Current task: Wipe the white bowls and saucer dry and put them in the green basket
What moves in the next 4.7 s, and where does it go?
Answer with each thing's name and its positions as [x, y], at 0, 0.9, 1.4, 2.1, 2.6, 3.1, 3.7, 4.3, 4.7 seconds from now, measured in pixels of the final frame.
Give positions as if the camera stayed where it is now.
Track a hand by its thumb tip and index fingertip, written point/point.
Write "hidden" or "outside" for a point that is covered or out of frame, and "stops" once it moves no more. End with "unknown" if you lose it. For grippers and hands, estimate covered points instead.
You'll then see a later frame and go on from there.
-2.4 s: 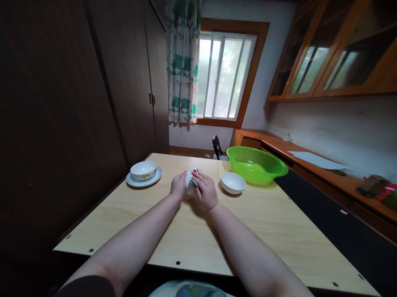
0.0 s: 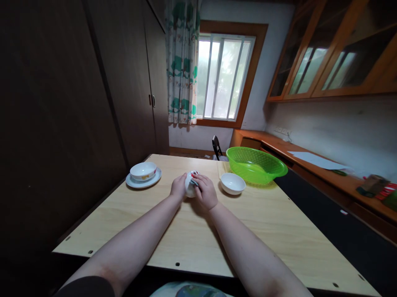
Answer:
small grey-blue patterned cloth: [194, 183] [198, 179] [195, 181] [196, 181] [196, 181] [194, 182] [197, 180] stops
right hand: [196, 186]/[191, 178] [199, 182]/[195, 175] [197, 185]/[192, 177] [197, 184]/[193, 177] [197, 184]/[193, 177] [196, 185]/[192, 177] [198, 184]/[194, 176] [202, 180]/[199, 173] [199, 183]/[195, 176]

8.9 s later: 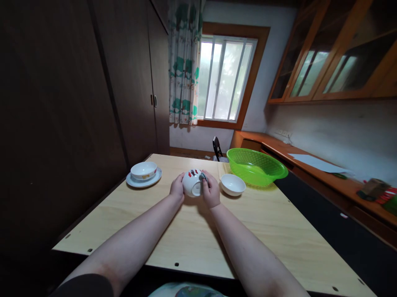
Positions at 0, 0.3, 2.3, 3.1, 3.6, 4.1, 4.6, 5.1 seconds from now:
small grey-blue patterned cloth: [203, 178] [199, 181] [208, 175] [191, 182] [206, 179] [200, 183] [193, 179] [196, 185]
left hand: [185, 172]/[189, 173] [183, 172]/[191, 170] [184, 169]/[191, 169] [192, 173]/[195, 176] [188, 173]/[191, 180] stops
right hand: [204, 180]/[201, 172] [201, 183]/[197, 173] [210, 175]/[207, 168] [194, 186]/[189, 175] [209, 174]/[205, 167] [205, 177]/[200, 167] [194, 184]/[192, 172] [198, 181]/[194, 172]

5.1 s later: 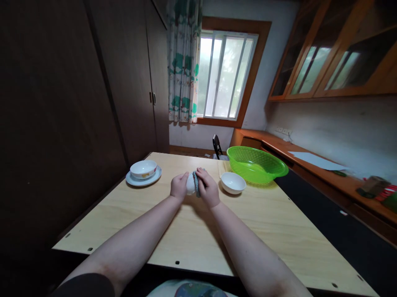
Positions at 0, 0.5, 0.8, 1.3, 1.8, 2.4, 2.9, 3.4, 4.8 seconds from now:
small grey-blue patterned cloth: [197, 183] [206, 179] [199, 175] [206, 193] [206, 194] [192, 184] [194, 181] [196, 178] [215, 175]
left hand: [188, 172]/[190, 180] [183, 170]/[187, 176] [188, 172]/[189, 181] [183, 170]/[185, 176] [185, 169]/[187, 178] [192, 176]/[190, 186] [185, 170]/[184, 181] [188, 172]/[187, 182] [184, 168]/[192, 169]
right hand: [198, 179]/[194, 171] [210, 173]/[207, 165] [200, 180]/[197, 168] [215, 173]/[207, 171] [212, 172]/[210, 180] [191, 185]/[189, 177] [206, 175]/[203, 165] [198, 180]/[194, 168] [212, 172]/[216, 165]

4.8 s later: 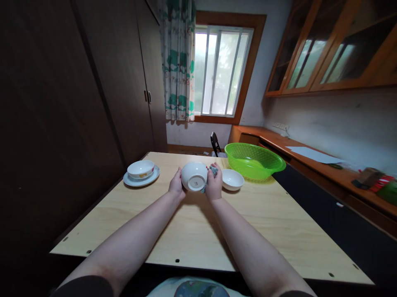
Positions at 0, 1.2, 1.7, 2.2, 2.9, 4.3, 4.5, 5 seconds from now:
white bowl with red and black print: [194, 177] [187, 173] [189, 174] [187, 171] [186, 172] [184, 170] stops
small grey-blue patterned cloth: [213, 172] [189, 176] [195, 173] [187, 179] [197, 171] [195, 172] [192, 177] [190, 180]
left hand: [181, 167]/[189, 168] [174, 168]/[181, 170] [176, 167]/[181, 171] [175, 167]/[179, 170] [174, 166]/[177, 166] [171, 167]/[177, 165] stops
right hand: [210, 170]/[213, 163] [189, 185]/[185, 180] [196, 180]/[192, 172] [187, 188]/[181, 184] [201, 178]/[197, 169] [200, 179]/[195, 172] [196, 184]/[190, 177] [193, 187]/[188, 180]

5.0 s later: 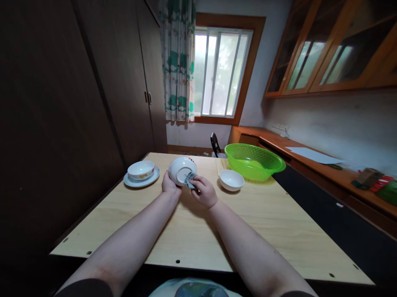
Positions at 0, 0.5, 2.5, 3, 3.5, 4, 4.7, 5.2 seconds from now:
right hand: [193, 188]/[188, 181] [188, 191]/[183, 184] [187, 190]/[184, 186] [186, 192]/[184, 188] [187, 192]/[186, 189] [187, 192]/[187, 190] [188, 191]/[187, 188] [194, 185]/[193, 181]

